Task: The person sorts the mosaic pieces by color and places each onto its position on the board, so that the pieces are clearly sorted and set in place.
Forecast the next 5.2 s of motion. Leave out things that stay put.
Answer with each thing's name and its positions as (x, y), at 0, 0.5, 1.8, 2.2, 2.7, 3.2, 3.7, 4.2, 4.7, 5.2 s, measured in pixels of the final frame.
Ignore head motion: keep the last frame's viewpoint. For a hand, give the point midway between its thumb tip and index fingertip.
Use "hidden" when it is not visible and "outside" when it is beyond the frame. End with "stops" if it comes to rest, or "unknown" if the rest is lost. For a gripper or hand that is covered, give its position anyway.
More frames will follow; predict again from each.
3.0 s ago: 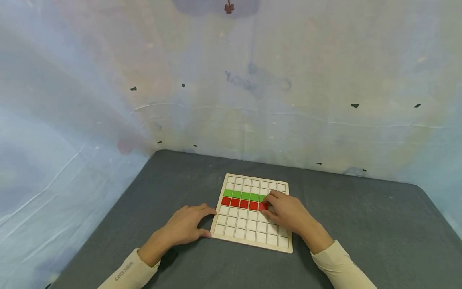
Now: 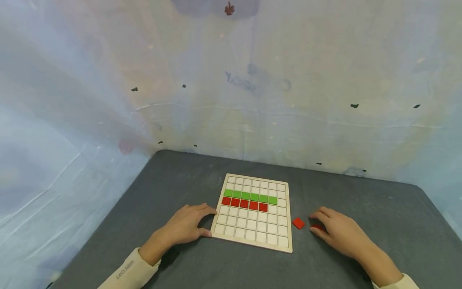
red square mosaic tile: (318, 228) (318, 228) (322, 230) (322, 228) (322, 229) (320, 228) (313, 225) (309, 223) (304, 220) (301, 219)
right hand: (307, 226) (316, 234) (319, 237) (319, 234) (319, 234) (317, 234) (310, 230) (306, 228) (301, 224) (298, 223)

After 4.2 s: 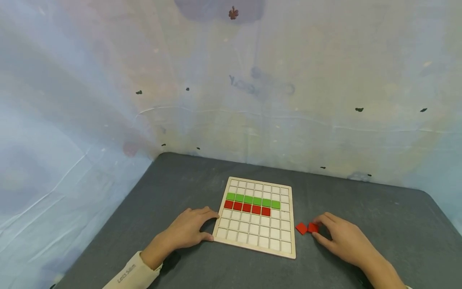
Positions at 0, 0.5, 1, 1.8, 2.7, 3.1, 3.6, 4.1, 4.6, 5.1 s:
red square mosaic tile: (313, 228) (307, 225) (305, 224) (295, 219) (281, 214) (276, 213) stops
right hand: (310, 233) (304, 229) (301, 228) (291, 224) (278, 218) (273, 216) stops

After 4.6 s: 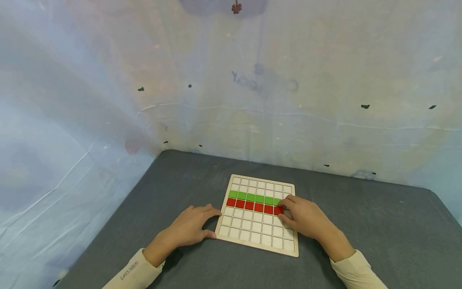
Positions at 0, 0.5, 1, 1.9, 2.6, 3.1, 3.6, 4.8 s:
right hand: (276, 214) (276, 214) (285, 216) (302, 231) (304, 230) (304, 229) (305, 224) (301, 222)

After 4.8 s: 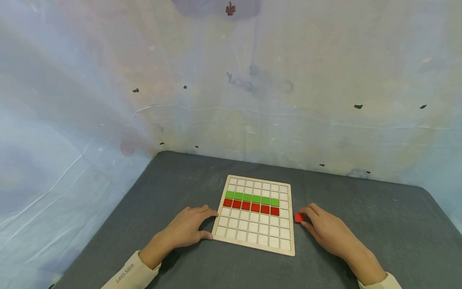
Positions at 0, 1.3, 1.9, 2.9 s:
red square mosaic tile: (300, 218) (294, 215) (287, 213) hidden
right hand: (297, 221) (293, 218) (286, 217) unknown

